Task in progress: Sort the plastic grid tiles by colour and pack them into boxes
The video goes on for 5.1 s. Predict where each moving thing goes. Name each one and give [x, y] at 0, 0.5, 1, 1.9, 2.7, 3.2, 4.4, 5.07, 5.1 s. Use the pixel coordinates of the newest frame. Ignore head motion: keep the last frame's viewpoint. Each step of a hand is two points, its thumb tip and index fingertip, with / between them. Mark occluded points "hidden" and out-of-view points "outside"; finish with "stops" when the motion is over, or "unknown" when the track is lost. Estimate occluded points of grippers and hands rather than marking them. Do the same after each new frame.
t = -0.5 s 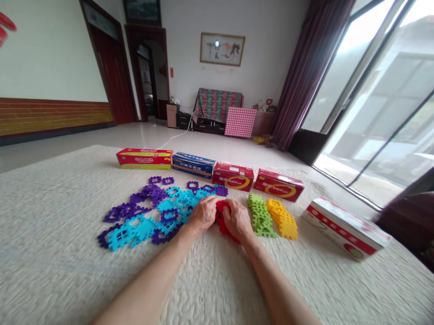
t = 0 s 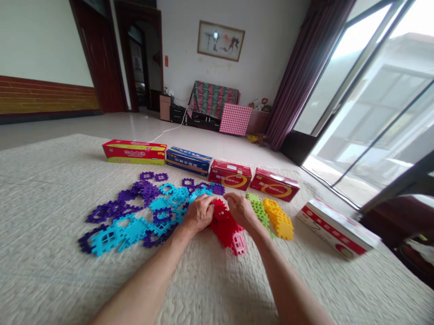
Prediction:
red square tile: hidden [237, 231] [238, 226] [236, 197] [234, 201] [234, 199] hidden hidden hidden
red square tile with cutout: hidden hidden hidden [242, 227] [242, 227] [238, 226] [236, 198] stops
right hand: [229, 199]/[222, 200] [225, 202]/[216, 204] [245, 232]/[231, 219] [237, 206]/[229, 190] [234, 206]/[232, 199] [244, 229]/[231, 212] [238, 204]/[233, 196] [240, 201]/[235, 195] [240, 201]/[235, 195]

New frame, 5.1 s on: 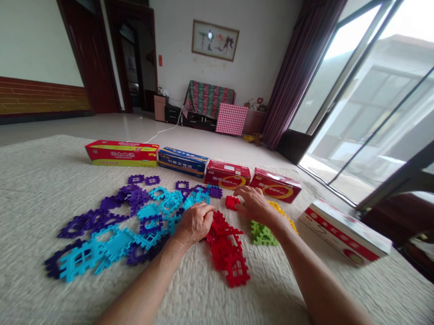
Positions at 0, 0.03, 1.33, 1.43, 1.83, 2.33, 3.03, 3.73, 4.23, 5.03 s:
red open frame tile: hidden hidden hidden hidden hidden [221, 236] [223, 214] [227, 218] [235, 193] [232, 203]
left hand: [210, 212]/[217, 212] [210, 211]/[217, 211] [210, 208]/[215, 204] [209, 208]/[215, 203] stops
right hand: [239, 204]/[233, 198] [239, 205]/[233, 198] [237, 203]/[233, 193] [236, 203]/[232, 194] [231, 223]/[224, 219] [232, 232]/[227, 233] [226, 209]/[223, 207] [225, 223]/[230, 221] [239, 201]/[234, 193] [233, 209]/[224, 204]

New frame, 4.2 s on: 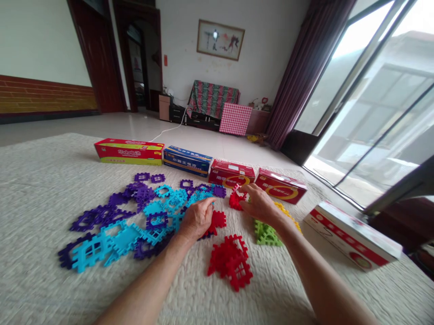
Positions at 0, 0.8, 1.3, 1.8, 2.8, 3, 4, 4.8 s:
red open frame tile: [239, 192] [236, 203] [238, 198] hidden hidden hidden hidden hidden
red solid square tile: [218, 219] [218, 219] [219, 220] [239, 197] [237, 198] [237, 198] [237, 198] hidden
red open frame tile: hidden hidden hidden hidden [207, 224] [211, 224] [224, 221] [235, 201]
left hand: [211, 205]/[217, 200] [210, 205]/[218, 200] [209, 205]/[216, 199] [210, 206]/[217, 201] [199, 198]/[206, 190] [200, 198]/[206, 191] stops
right hand: [243, 201]/[238, 193] [237, 209]/[228, 203] [224, 226]/[217, 219] [244, 202]/[237, 194] [214, 234]/[201, 219] unknown

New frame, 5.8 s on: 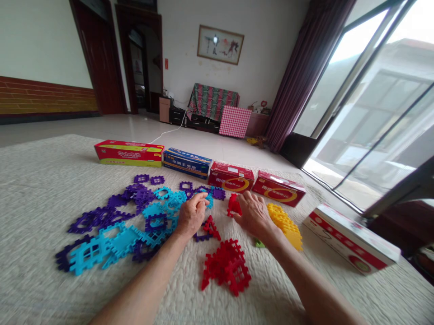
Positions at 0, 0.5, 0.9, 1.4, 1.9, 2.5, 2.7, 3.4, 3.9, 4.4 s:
red window grid tile: [238, 277] [238, 277] [238, 277] [238, 277] [232, 265] [229, 253] [228, 253] [233, 239] [237, 208] [236, 208]
left hand: [202, 201]/[208, 195] [202, 202]/[208, 196] [202, 201]/[208, 195] [212, 205]/[222, 198] [214, 221]/[227, 219] [213, 218]/[225, 218] [216, 224]/[230, 225] [218, 226]/[228, 222] [211, 204]/[217, 199] [212, 205]/[218, 201]
right hand: [236, 211]/[238, 204] [243, 204]/[240, 202] [230, 214]/[226, 213] [230, 248]/[224, 238] [224, 277]/[221, 242] [232, 270]/[225, 238] [236, 274]/[223, 249] [232, 251]/[236, 228] [239, 217]/[238, 200] [237, 216]/[238, 200]

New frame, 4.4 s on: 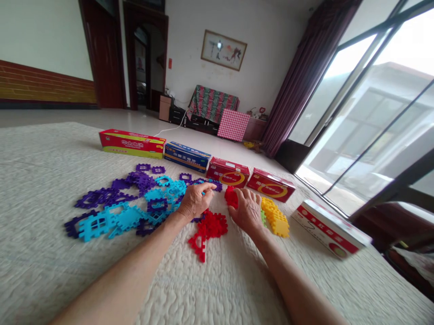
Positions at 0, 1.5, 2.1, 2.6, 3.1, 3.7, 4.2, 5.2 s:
red square grid tile: hidden [222, 228] [221, 226] [223, 225] [227, 231] [228, 230] [234, 200] [239, 198]
left hand: [211, 191]/[216, 189] [216, 234]/[228, 212] [210, 232]/[221, 208] [215, 229]/[221, 200] [212, 217]/[215, 194] [215, 213]/[214, 194] [208, 207]/[206, 195] [203, 209]/[211, 204]
right hand: [232, 205]/[234, 190] [229, 233]/[221, 214] [228, 229]/[224, 212] [226, 231]/[222, 214] [217, 235]/[218, 211] [219, 230]/[220, 209] [236, 207]/[233, 193] [218, 238]/[216, 218]

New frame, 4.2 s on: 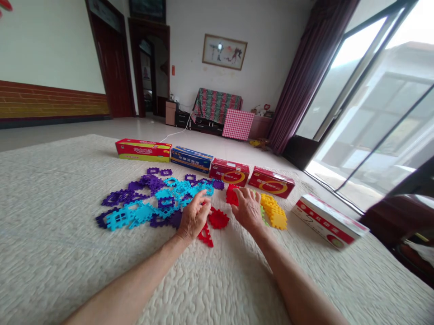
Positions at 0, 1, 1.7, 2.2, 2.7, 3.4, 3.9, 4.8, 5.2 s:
red open frame tile: hidden [217, 218] [219, 208] [218, 207] [233, 196] [234, 197] [234, 193] stops
red solid square tile: hidden hidden [217, 227] [217, 227] [217, 227] [217, 227] [217, 227] [218, 211] [216, 210]
left hand: [209, 203]/[208, 192] [205, 204]/[212, 200] [213, 208]/[217, 205] [213, 207]/[216, 206] [212, 206]/[215, 205] [212, 208]/[215, 208] [207, 205]/[212, 203] [211, 209]/[217, 206] [210, 207]/[215, 205]
right hand: [235, 203]/[233, 190] [219, 229]/[216, 212] [223, 216]/[225, 203] [222, 216]/[222, 198] [237, 204]/[236, 190] [240, 207]/[236, 193] [229, 214]/[223, 205] [224, 218]/[220, 207] [222, 220]/[216, 204]

